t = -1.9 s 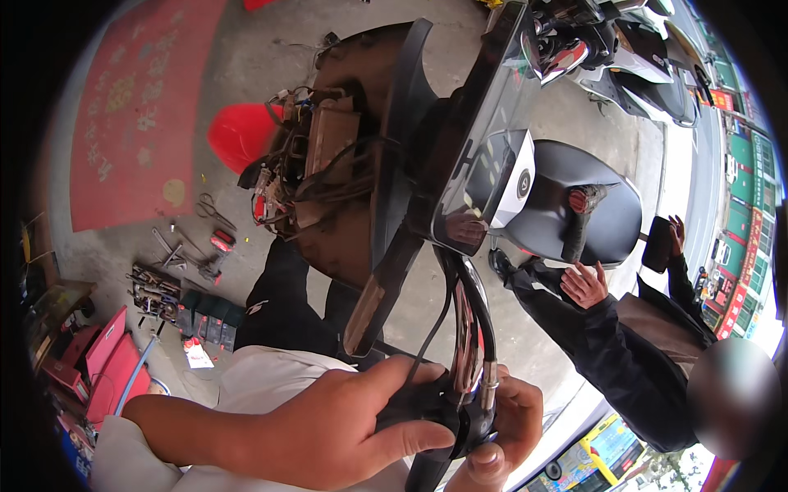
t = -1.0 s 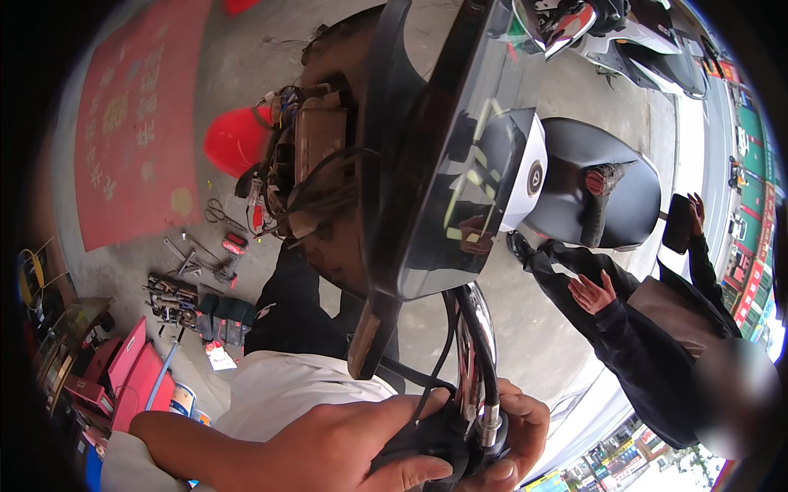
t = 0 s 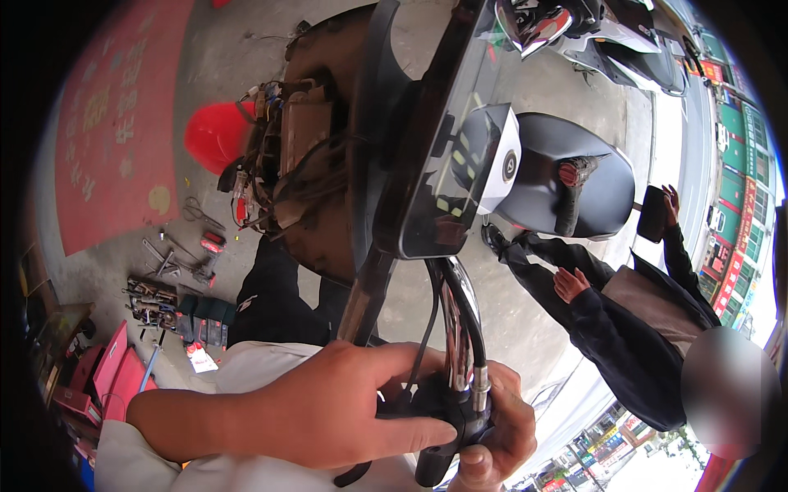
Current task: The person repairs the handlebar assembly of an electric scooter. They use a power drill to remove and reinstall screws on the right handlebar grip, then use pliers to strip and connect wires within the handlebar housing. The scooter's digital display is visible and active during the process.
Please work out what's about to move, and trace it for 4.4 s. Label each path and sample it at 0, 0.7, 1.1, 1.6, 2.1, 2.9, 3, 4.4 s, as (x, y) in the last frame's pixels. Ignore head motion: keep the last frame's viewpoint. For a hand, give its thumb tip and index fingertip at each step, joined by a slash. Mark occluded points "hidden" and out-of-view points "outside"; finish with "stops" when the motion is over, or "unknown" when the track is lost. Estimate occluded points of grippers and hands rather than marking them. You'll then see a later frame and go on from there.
cordless power drill with long bit: (573, 183) (573, 183) (573, 183) (573, 183) (580, 180) outside outside (231, 363)
black handlebar switch housing with brake lever: (446, 412) (449, 409) (449, 412) (442, 415) (455, 406) (466, 406) (457, 401) (458, 408)
left hand: (439, 441)/(442, 372) (442, 434)/(464, 366) (443, 434)/(466, 371) (461, 427)/(464, 379) (458, 418)/(470, 367) (490, 399)/(488, 366) (490, 396)/(485, 363) (508, 405)/(474, 393)
right hand: (454, 462)/(503, 378) (414, 432)/(494, 370) (412, 437)/(490, 378) (423, 432)/(497, 380) (575, 208)/(598, 200) (484, 488)/(500, 484) outside (223, 327)/(246, 333)

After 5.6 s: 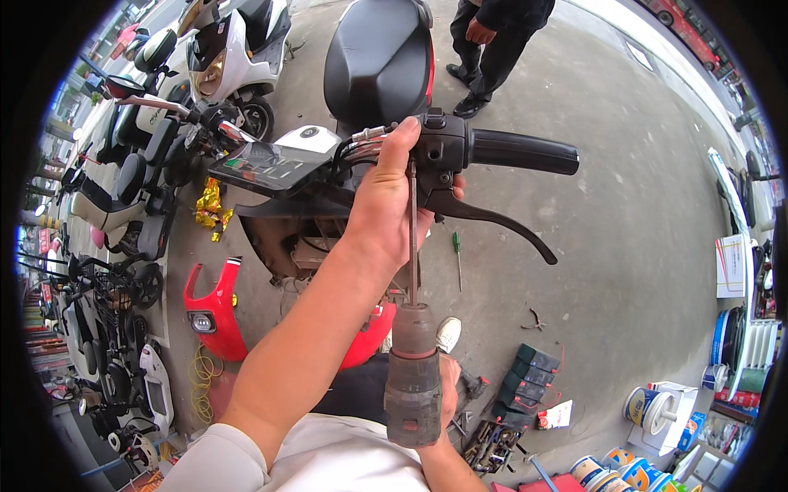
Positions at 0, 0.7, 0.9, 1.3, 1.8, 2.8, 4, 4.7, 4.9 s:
cordless power drill with long bit: (414, 381) (407, 373) (403, 372) (404, 369) (400, 368) (474, 420) (407, 366) (405, 361) (412, 363)
left hand: (411, 117)/(440, 140) (408, 119)/(436, 138) (409, 118)/(436, 139) (409, 117)/(437, 139) (411, 118)/(438, 138) (414, 207)/(432, 186) (422, 192)/(443, 179) (425, 193)/(446, 170) (425, 192)/(445, 171)
right hand: (390, 381)/(414, 363) (397, 370)/(426, 357) (395, 367)/(423, 354) (404, 364)/(432, 350) (412, 365)/(435, 348) (459, 408)/(467, 396) (474, 341)/(490, 323) (452, 372)/(470, 350) (457, 372)/(472, 350)

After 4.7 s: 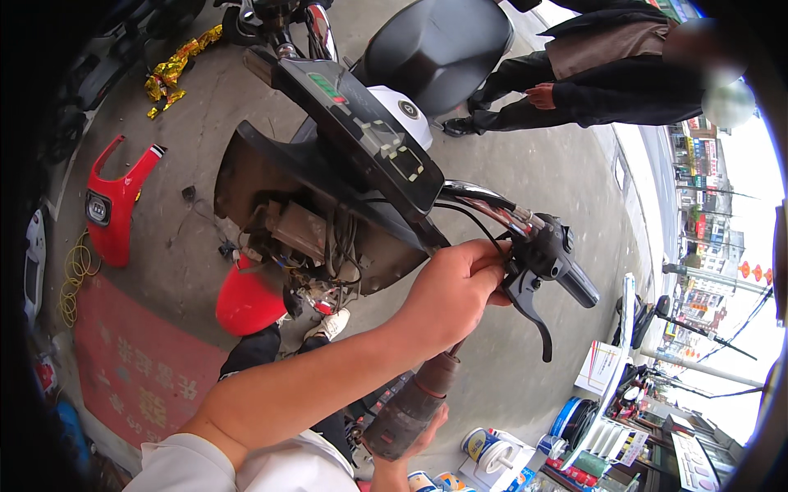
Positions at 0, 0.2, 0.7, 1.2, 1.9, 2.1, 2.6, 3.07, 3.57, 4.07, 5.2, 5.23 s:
cordless power drill with long bit: (410, 408) (409, 407) (406, 404) (402, 397) (414, 441) (411, 426) (397, 395) (417, 422) (445, 429) (429, 414) (452, 396) (452, 392)
black handlebar switch housing with brake lever: (542, 247) (545, 249) (542, 248) (534, 246) (532, 245) (533, 243) (522, 234) (541, 248) (558, 253) (554, 253) (506, 229) (501, 226)
left hand: (501, 271)/(520, 256) (500, 270)/(519, 257) (498, 272)/(518, 256) (499, 269)/(517, 252) (508, 291)/(513, 265) (530, 305)/(526, 294) (544, 290)/(536, 286) (520, 296)/(514, 262) (519, 301)/(524, 255) (535, 302)/(528, 282) (545, 269)/(543, 258) (541, 268)/(538, 257)
right hand: (413, 408)/(429, 391) (414, 407)/(425, 388) (402, 398)/(414, 386) (392, 388)/(423, 385) (400, 429)/(419, 416) (396, 414)/(409, 403) (381, 380)/(394, 366) (406, 403)/(424, 382) (440, 397)/(465, 379) (422, 397)/(452, 377) (441, 411)/(451, 403) (441, 406)/(451, 399)

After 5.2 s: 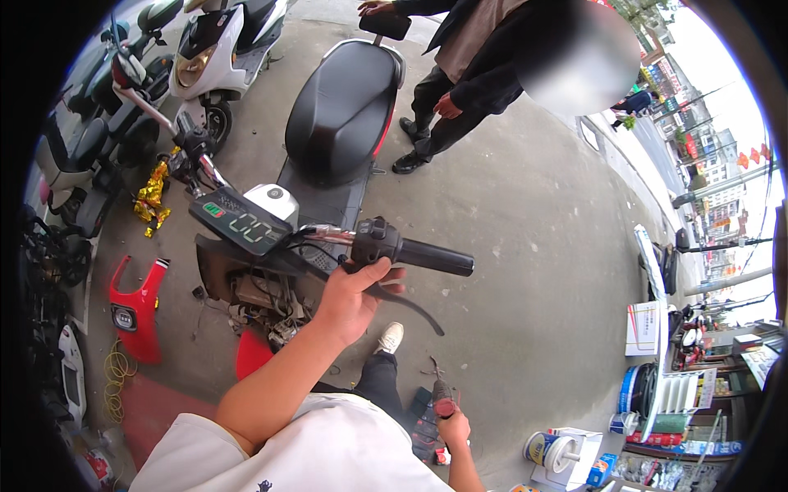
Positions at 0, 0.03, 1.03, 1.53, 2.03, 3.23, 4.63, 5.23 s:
cordless power drill with long bit: (443, 402) (445, 399) (354, 250) (316, 226) stops
black handlebar switch housing with brake lever: (374, 242) (369, 242) (344, 279) (378, 322) (361, 293) (360, 257) (366, 249) (351, 259)
left hand: (384, 260)/(388, 253) (380, 261)/(384, 253) (374, 282)/(385, 235) (454, 310)/(426, 329) (435, 254)/(436, 268) (419, 247)/(409, 256) (388, 262)/(348, 258) (316, 348)/(302, 345)
right hand: (438, 419)/(449, 410) (439, 415)/(450, 407) (382, 251)/(375, 243) (329, 219)/(325, 216) (350, 222)/(340, 229) (343, 204)/(318, 234) (499, 225)/(492, 235) (313, 242)/(298, 229)

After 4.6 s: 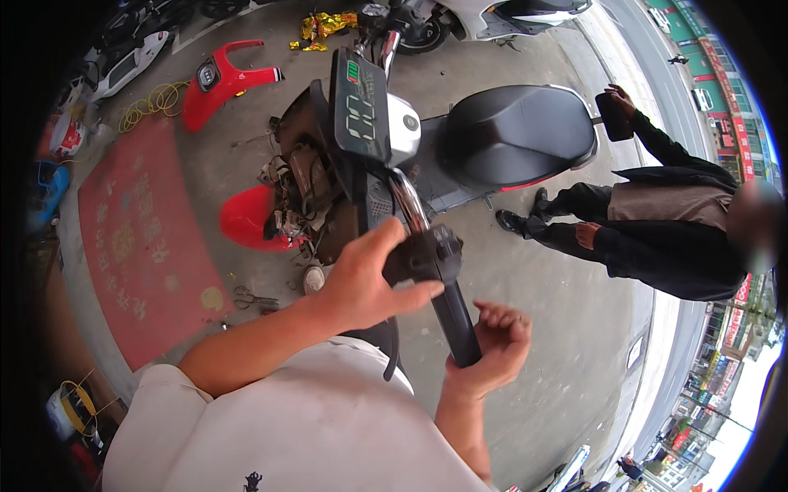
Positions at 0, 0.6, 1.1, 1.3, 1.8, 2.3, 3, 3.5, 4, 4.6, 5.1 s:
black handlebar switch housing with brake lever: (430, 256) (411, 248) stops
black sleeved cable with white connector: (370, 276) (370, 276) (391, 270) (384, 271) (405, 306) (375, 305) (364, 294) (337, 254) (335, 248) (342, 249) (333, 222)
left hand: (432, 284)/(407, 243) (297, 271)/(290, 255) (317, 169)/(319, 155) (329, 247)/(335, 239) (356, 316)/(363, 311) (303, 203)/(309, 194) (342, 155)/(351, 151) (324, 155)/(329, 163) (323, 143)/(323, 142) (327, 145)/(333, 147) (335, 170)/(342, 167)
right hand: (533, 355)/(521, 355) (395, 195)/(396, 172) (417, 215)/(406, 202) (394, 279)/(385, 265) (386, 312)/(390, 309) (369, 296)/(378, 282) (355, 233)/(373, 241) (328, 170)/(329, 173) (321, 196)/(347, 184) (319, 214)/(344, 184) (323, 209)/(348, 179)

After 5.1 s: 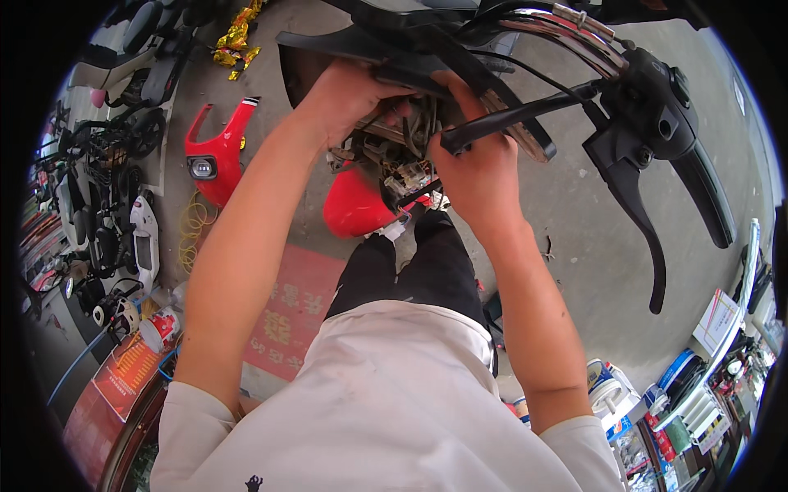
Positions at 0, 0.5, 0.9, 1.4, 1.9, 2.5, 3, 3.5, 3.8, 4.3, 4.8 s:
black sleeved cable with white connector: (453, 140) (452, 127) (460, 136) (487, 134) (559, 227) (405, 85) (416, 126) (426, 146) (430, 142) (455, 150) (457, 158)
left hand: (410, 86)/(413, 77) (417, 74)/(422, 67) (430, 79)/(428, 66) (438, 75)/(437, 57) (379, 103)/(387, 88) (388, 106)/(385, 85) (366, 79)/(365, 70) (386, 75)/(391, 67) (392, 53)/(392, 50) (457, 97)/(455, 99) (471, 95)/(475, 109)
right hand: (448, 135)/(443, 78) (454, 146)/(444, 78) (459, 137)/(446, 73) (462, 144)/(449, 79) (553, 229)/(539, 225) (389, 110)/(390, 102) (403, 135)/(427, 70) (423, 156)/(422, 86) (422, 152)/(420, 78) (477, 177)/(478, 148) (510, 186)/(507, 169)

